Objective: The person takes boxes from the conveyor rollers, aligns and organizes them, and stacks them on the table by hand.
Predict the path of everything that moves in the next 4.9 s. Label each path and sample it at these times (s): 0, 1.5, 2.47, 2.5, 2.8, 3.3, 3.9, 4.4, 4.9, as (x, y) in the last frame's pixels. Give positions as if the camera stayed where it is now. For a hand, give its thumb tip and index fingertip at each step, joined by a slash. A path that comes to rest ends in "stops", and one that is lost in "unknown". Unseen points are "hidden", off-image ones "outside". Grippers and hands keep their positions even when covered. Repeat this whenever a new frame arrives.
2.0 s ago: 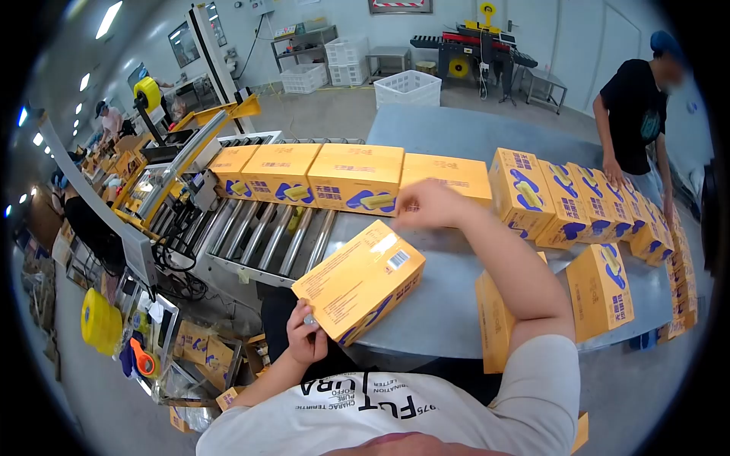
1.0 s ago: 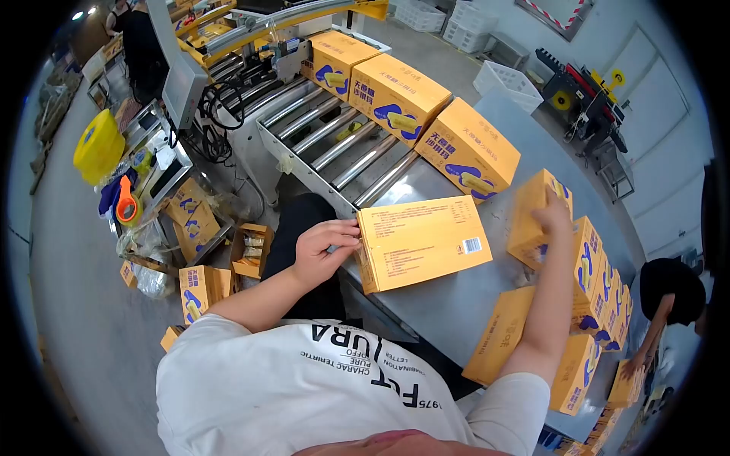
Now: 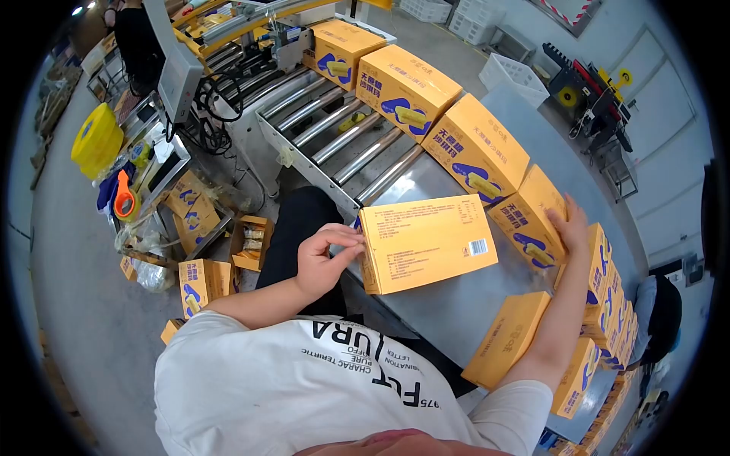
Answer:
yellow snack carton: (428, 243) (423, 235) (426, 238) (427, 239) (429, 241) (434, 246) (456, 248) stops
yellow snack carton: (534, 222) (570, 243) (606, 288) stops
yellow snack carton: (477, 148) (477, 148) (537, 204) (537, 205) (554, 220) (579, 245) (618, 294) stops
yellow snack carton: (405, 91) (405, 91) (405, 91) (405, 91) (405, 91) (405, 91) (562, 212) (581, 227) (606, 247)
left hand: (357, 248)/(354, 245) (349, 242)/(355, 234) (353, 243)/(354, 246) (352, 244)/(353, 246) (345, 248)/(346, 249) (345, 248)/(339, 248) (354, 246)/(343, 244) (343, 243)/(338, 239) (361, 243)/(353, 236)
right hand: (549, 215)/(567, 194) (549, 190)/(556, 181) (524, 197)/(536, 178) (521, 201)/(531, 181) (544, 212)/(553, 195) (574, 232)/(587, 235) (529, 219)/(546, 175) (540, 208)/(536, 193) (576, 223)/(578, 217)

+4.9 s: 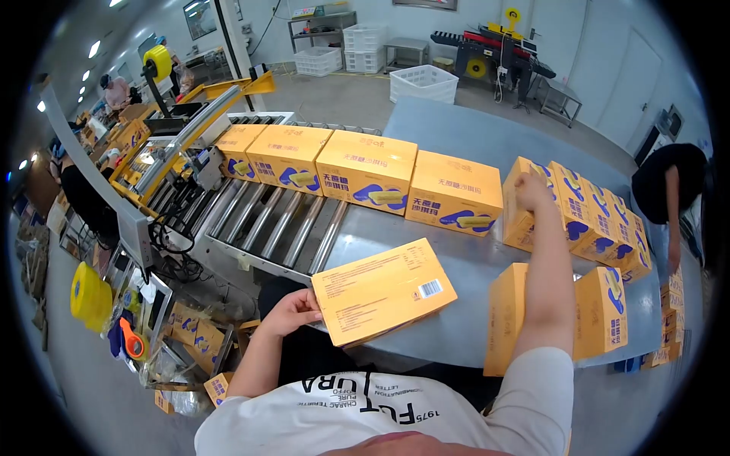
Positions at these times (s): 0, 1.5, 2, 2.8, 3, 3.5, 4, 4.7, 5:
yellow snack carton: (383, 292) (382, 268) (417, 280) (601, 309) (609, 312) stops
yellow snack carton: (530, 205) (640, 226) stops
yellow snack carton: (454, 194) (482, 206) (628, 227) stops
yellow snack carton: (365, 171) (365, 171) (365, 171) (485, 201) (491, 223) (536, 316) (539, 319) (625, 230) (625, 230)
yellow snack carton: (290, 157) (290, 157) (290, 157) (290, 157) (290, 157) (290, 157) (482, 226) (467, 265) (536, 238)
yellow snack carton: (510, 318) (510, 318) (510, 318) (633, 312) stops
left hand: (321, 315)/(312, 312) (360, 325)/(315, 275) (393, 342)/(404, 302) (487, 215)/(488, 165) (487, 245)/(499, 188) (488, 345)/(524, 329) (498, 206)/(484, 185) (438, 278)/(434, 232) (485, 256)/(498, 222)
right hand: (519, 188)/(519, 181) (472, 189)/(498, 166) (500, 198)/(505, 180) (581, 348)/(592, 337) (563, 349)/(580, 335) (515, 363)/(568, 339) (510, 356)/(538, 345) (479, 311)/(497, 279) (499, 269)/(505, 264)

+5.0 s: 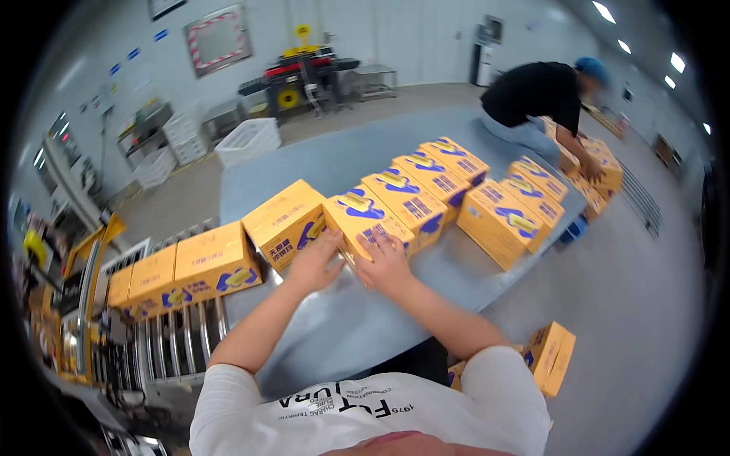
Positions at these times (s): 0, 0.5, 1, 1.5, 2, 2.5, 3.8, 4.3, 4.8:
yellow snack carton: (365, 226) (444, 176) (439, 165) stops
yellow snack carton: (287, 222) (326, 210) (435, 204) (420, 190) (420, 190) (420, 190) (420, 190) (420, 190) (435, 177)
yellow snack carton: (214, 262) (214, 262) (252, 254) (312, 249) (376, 217) (375, 217) (403, 198) (403, 200) (408, 190)
yellow snack carton: (154, 283) (154, 283) (154, 283) (154, 283) (238, 253) (326, 233) (361, 211) (362, 213) (371, 202)
yellow snack carton: (120, 290) (120, 290) (120, 290) (120, 290) (120, 290) (120, 290) (316, 227) (316, 230) (328, 219)
left hand: (343, 264)/(335, 231) (329, 215)/(304, 186) (291, 214)/(283, 202) (347, 288)/(328, 259) (257, 226)/(233, 226) (227, 240)/(217, 221) (297, 235)/(292, 228) (294, 250)/(295, 241) (327, 257)/(310, 238)
right hand: (361, 266)/(362, 260) (426, 226)/(437, 207) (423, 236)/(429, 215) (366, 292)/(372, 255) (385, 259)/(428, 224) (383, 263)/(420, 222) (379, 251)/(419, 227) (420, 220)/(440, 212) (401, 226)/(423, 214)

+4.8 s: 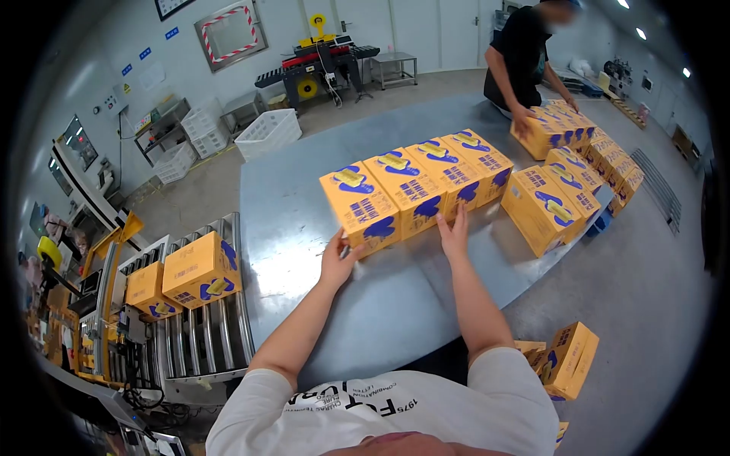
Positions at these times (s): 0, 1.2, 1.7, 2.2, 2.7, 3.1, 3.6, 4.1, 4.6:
yellow snack carton: (447, 177) (455, 163) (455, 163) (455, 163) (455, 163) (455, 163) (455, 163) hidden hidden
yellow snack carton: (406, 190) (478, 147) stops
yellow snack carton: (360, 209) (450, 159) stops
yellow snack carton: (201, 270) (293, 256) (400, 185) stops
yellow snack carton: (151, 291) (151, 291) (193, 275) (293, 249) (393, 188) (410, 185) stops
yellow snack carton: hidden (146, 294) (146, 294) (146, 294) (146, 294) (146, 294) (146, 294) (178, 282) (183, 281)
left hand: (359, 250)/(341, 229) (302, 270)/(282, 244) (210, 254)/(189, 246) (291, 273)/(271, 250) (403, 221)/(386, 199) (329, 249)/(338, 232) (271, 269)/(268, 258) (204, 282)/(176, 277) (189, 297)/(174, 295)
right hand: (438, 215)/(461, 202) (417, 236)/(424, 242) (405, 248)/(412, 248) (396, 255)/(403, 253) (408, 243)/(411, 245) (412, 240)/(413, 242) (415, 235)/(416, 239) (414, 236)/(414, 239) (412, 241)/(413, 243)

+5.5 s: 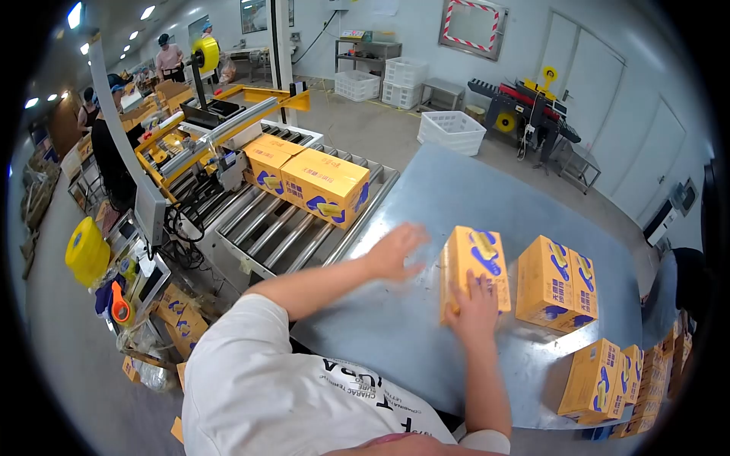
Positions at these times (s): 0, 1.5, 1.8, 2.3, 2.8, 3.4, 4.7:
yellow snack carton: (476, 274) (580, 302) stops
yellow snack carton: (325, 186) (373, 242) (440, 282) (506, 359) (521, 370) (525, 380) (474, 387)
yellow snack carton with unsealed flaps: (274, 163) (274, 163) (350, 206) (453, 293) (467, 307) (398, 279) (371, 290)
left hand: (421, 265)/(429, 239) (405, 277)/(401, 230) (377, 209)/(381, 150) (456, 299)/(490, 263) (413, 319)/(468, 280) (347, 292)/(377, 234) (396, 359)/(430, 311)
right hand: (451, 306)/(455, 283) (403, 277)/(434, 252) (470, 317)/(475, 302) (529, 394)/(522, 383) (540, 405)/(530, 394) (545, 409)/(533, 402) (533, 426)/(536, 378)

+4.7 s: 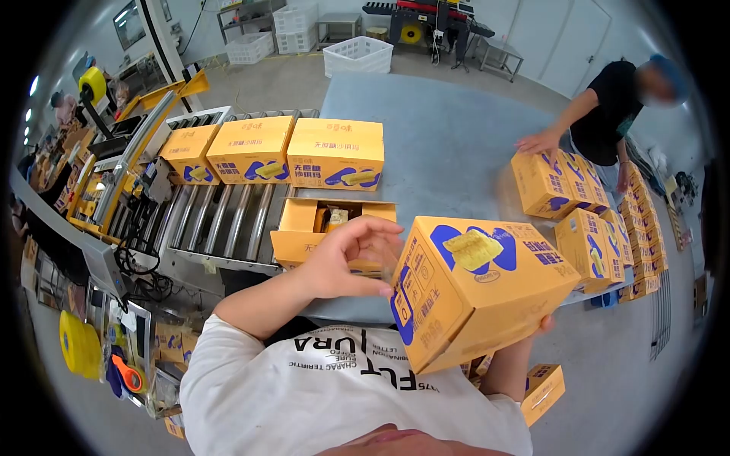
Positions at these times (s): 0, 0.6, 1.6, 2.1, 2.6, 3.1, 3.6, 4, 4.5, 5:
yellow snack carton: (481, 291) (480, 297) (470, 305) (445, 315) (494, 277) (552, 264) (543, 270) (514, 260) (504, 244) (504, 244)
yellow snack carton with unsealed flaps: (334, 234) (334, 234) (334, 234) (334, 234) (334, 234) (333, 249) (166, 327) (205, 342) (216, 331) hidden
left hand: (389, 292)/(401, 230) (379, 278)/(373, 247) (353, 283)/(348, 273) (369, 303)/(361, 295) (387, 278)/(375, 181) (325, 277)/(349, 218) (186, 366)/(135, 334) (213, 346)/(186, 341) (231, 333)/(206, 328) (199, 283)/(191, 279)
right hand: (550, 308)/(532, 261) (553, 296)/(531, 254) (538, 298)/(509, 269) (524, 296)/(492, 267) (537, 323)/(539, 285) (543, 295)/(574, 290) (484, 249)/(513, 231) (428, 237)/(443, 212) (383, 261)/(404, 214) (321, 143)/(336, 133)

